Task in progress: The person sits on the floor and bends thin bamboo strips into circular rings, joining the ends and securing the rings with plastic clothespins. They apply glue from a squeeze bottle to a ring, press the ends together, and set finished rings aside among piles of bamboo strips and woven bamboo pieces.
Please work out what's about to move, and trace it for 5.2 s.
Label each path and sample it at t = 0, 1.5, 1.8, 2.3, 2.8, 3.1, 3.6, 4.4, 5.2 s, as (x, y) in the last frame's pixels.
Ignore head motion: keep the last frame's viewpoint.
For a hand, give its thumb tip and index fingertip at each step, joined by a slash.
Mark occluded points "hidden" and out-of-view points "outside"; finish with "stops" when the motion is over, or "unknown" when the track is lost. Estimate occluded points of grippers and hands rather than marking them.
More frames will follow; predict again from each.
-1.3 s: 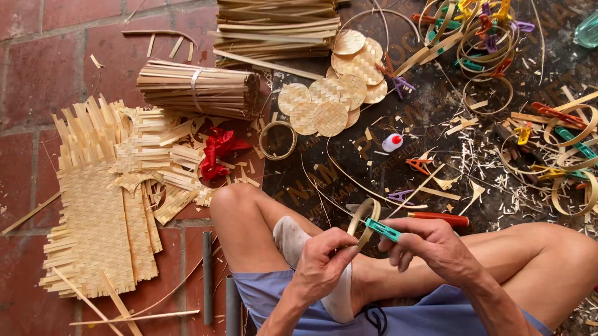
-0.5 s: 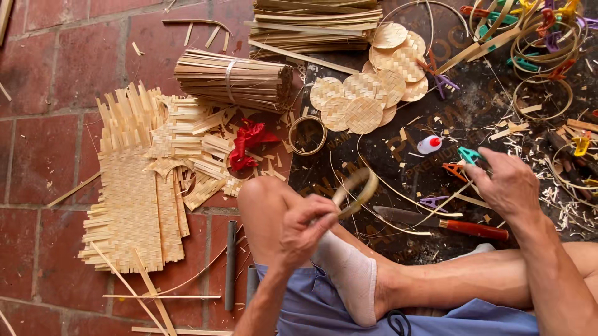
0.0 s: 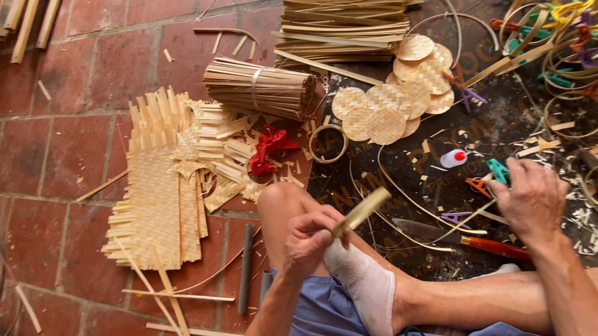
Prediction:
bamboo ring: (361, 212) (334, 153) stops
thin curved bamboo strip: (385, 220) (374, 273) (374, 294) (378, 299) (387, 306) (389, 305) (390, 306) (391, 303) (380, 278)
left hand: (328, 231)/(337, 230) (294, 256)/(288, 241) (330, 279)/(331, 269) (376, 329)/(380, 324) (381, 335)/(384, 331) outside/(385, 331) outside/(385, 333) outside/(383, 331) (382, 328)/(374, 308)
right hand: (487, 183)/(502, 173) (450, 269)/(440, 254) (413, 298)/(403, 296) (403, 329)/(392, 319) outside/(406, 328) outside/(407, 330) outside (411, 335)/(410, 316) (389, 321)/(394, 310)

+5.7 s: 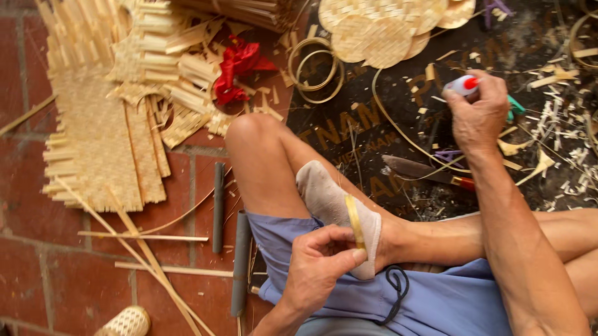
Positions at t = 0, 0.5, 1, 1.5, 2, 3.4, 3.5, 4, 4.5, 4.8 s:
teal clothespin: (514, 107) (514, 107) (514, 107) (514, 107) (514, 107) (514, 107) (514, 107) (514, 107) (524, 100) (374, 206)
thin curved bamboo strip: (355, 222) (355, 216) (358, 216) (359, 218) (348, 217) (352, 213) (352, 213) (346, 213) (361, 216) (367, 224)
white glue bottle with red cap: (462, 87) (416, 228) (408, 233) (398, 236) (449, 151) (449, 83) stops
orange clothespin: (485, 117) (485, 117) (485, 117) (485, 117) (485, 117) (365, 241) (364, 240) (362, 241) (356, 251) (358, 254)
left hand: (358, 254)/(360, 240) (363, 247)/(362, 231) (368, 247)/(368, 230) (370, 247)/(371, 231) (351, 248)/(352, 231) (347, 242)/(352, 228) (347, 242)/(352, 228) (337, 242)/(343, 229) (342, 238)/(356, 215) (350, 239)/(366, 188)
right hand: (448, 94)/(471, 75) (425, 245)/(417, 206) (430, 251)/(410, 215) (443, 272)/(409, 221) (439, 164)/(449, 133) (392, 253)/(376, 234) (391, 253)/(374, 234) (431, 199)/(430, 179) (536, 114)/(537, 100) (387, 215)/(380, 190)

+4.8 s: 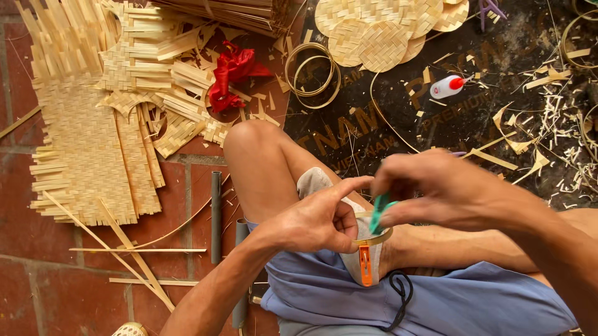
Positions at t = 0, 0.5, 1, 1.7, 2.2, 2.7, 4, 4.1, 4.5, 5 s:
teal clothespin: (379, 214) (368, 222) (360, 195) (576, 143) hidden hidden hidden hidden hidden hidden
thin curved bamboo strip: (371, 231) (380, 234) (395, 226) hidden hidden hidden hidden hidden hidden hidden
orange clothespin: (365, 264) (370, 265) (378, 258) (534, 172) hidden hidden hidden hidden hidden hidden
bamboo ring: hidden hidden hidden outside outside hidden (497, 115) (424, 163) (406, 190) (410, 231)
orange clothespin: outside outside outside outside outside outside (554, 92) (454, 162) (423, 225) (481, 165)
purple clothespin: (490, 11) (490, 11) (490, 11) (490, 11) (490, 11) (490, 11) (459, 105) (387, 164) (377, 191) (406, 207)
left hand: (355, 246)/(368, 194) (360, 248)/(366, 209) (359, 223)/(375, 162) (378, 203)/(374, 159) (373, 208)/(384, 176) (375, 205)/(389, 178) (377, 183)/(389, 174) (384, 185)/(393, 182) (381, 210)/(383, 211) (382, 229)/(386, 221)
right hand: (392, 221)/(383, 196) (364, 232)/(359, 209) (391, 236)/(374, 208) (545, 168)/(551, 167) outside (519, 1)/outside (480, 145)/(483, 147) (420, 197)/(425, 191) (417, 228)/(399, 210) (452, 164)/(453, 143)

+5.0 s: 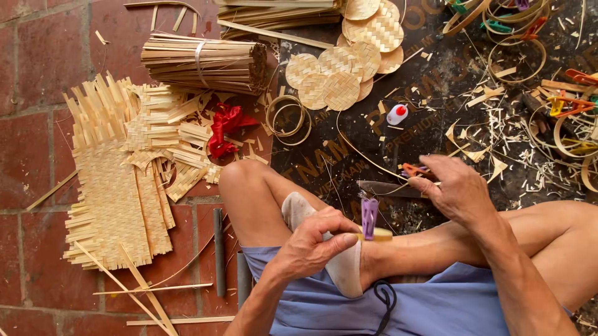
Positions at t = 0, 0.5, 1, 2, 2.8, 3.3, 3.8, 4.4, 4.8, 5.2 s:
bamboo ring: (372, 235) (370, 196) (296, 128) (286, 117) stops
orange clothespin: (413, 171) (362, 170) stops
purple clothespin: (369, 217) (385, 212) (436, 159) (425, 154) stops
thin curved bamboo strip: (369, 161) (369, 161) (369, 161) (347, 209) (349, 247) (348, 270) (351, 275) (340, 235) (337, 248) (356, 259)
thin curved bamboo strip: (429, 167) (429, 167) (417, 182) (389, 214) (439, 132) stops
left hand: (354, 239)/(358, 232) (366, 230)/(361, 215) (309, 155)/(306, 153) (265, 180)/(277, 179) (261, 241)/(272, 229) (337, 284)/(343, 274) (339, 292)/(343, 284) (311, 261)/(310, 255) (282, 239)/(284, 219) (286, 238)/(293, 231)
right hand: (416, 177)/(415, 159) (397, 218)/(392, 201) (424, 166)/(430, 152) (410, 211)/(410, 207) (426, 228)/(410, 221) (369, 279)/(364, 274) (376, 284)/(366, 275) (386, 248)/(396, 226) (419, 256)/(404, 251) (431, 229)/(420, 230)

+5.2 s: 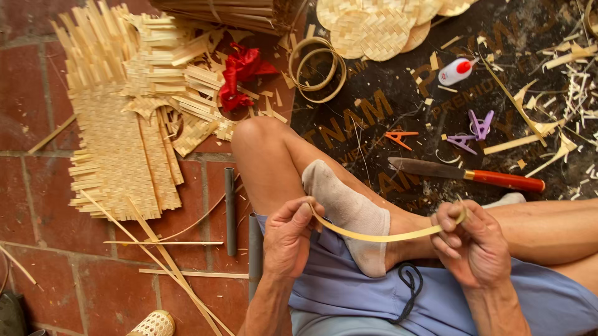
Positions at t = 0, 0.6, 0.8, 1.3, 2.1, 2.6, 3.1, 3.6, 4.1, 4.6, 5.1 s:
thin curved bamboo strip: (383, 238) (388, 252) (387, 253) (385, 253) (389, 232) (386, 226) (374, 222) (368, 223) (365, 223) (366, 229) (359, 224)
left hand: (305, 208)/(313, 201) (375, 262)/(380, 255) (378, 263)/(381, 257) (377, 266)/(377, 263) (382, 269)/(383, 261) (381, 260)/(378, 244) (367, 257)/(369, 247) (366, 253)/(369, 242) (364, 250)/(366, 236) (371, 262)/(370, 253) (365, 256)/(364, 246)
right hand: (471, 212)/(458, 212) (403, 262)/(401, 256) (402, 264)/(398, 256) (396, 267)/(395, 257) (395, 267)/(403, 260) (392, 253)/(402, 250) (378, 253)/(384, 246) (383, 268)/(380, 242) (375, 263)/(377, 250) (383, 266)/(381, 253) (447, 83)/(469, 57)

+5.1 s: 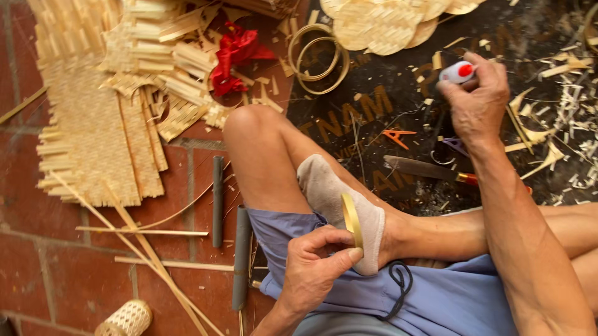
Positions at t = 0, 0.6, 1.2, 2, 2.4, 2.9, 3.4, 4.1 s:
white glue bottle with red cap: (458, 73) (420, 237) (383, 247) (384, 246) (425, 231) (490, 60) (478, 59) (478, 59)
orange clothespin: (397, 137) (397, 137) (397, 137) (397, 137) (397, 137) (397, 137) (393, 139) (369, 243)
thin curved bamboo strip: (352, 221) (354, 216) (351, 216) (354, 216) (352, 216) (341, 217) (347, 214) (352, 216)
left hand: (357, 253)/(356, 243) (362, 251)/(365, 233) (354, 249)/(357, 228) (359, 250)/(361, 228) (354, 249)/(357, 227) (341, 246)/(345, 225) (345, 245)/(348, 231) (352, 247)/(356, 233)
right hand: (445, 84)/(470, 59) (423, 254)/(424, 215) (397, 266)/(392, 227) (435, 263)/(410, 224) (444, 250)/(435, 204) (465, 72)/(486, 49) (401, 154)/(408, 128) (390, 258)/(373, 238)

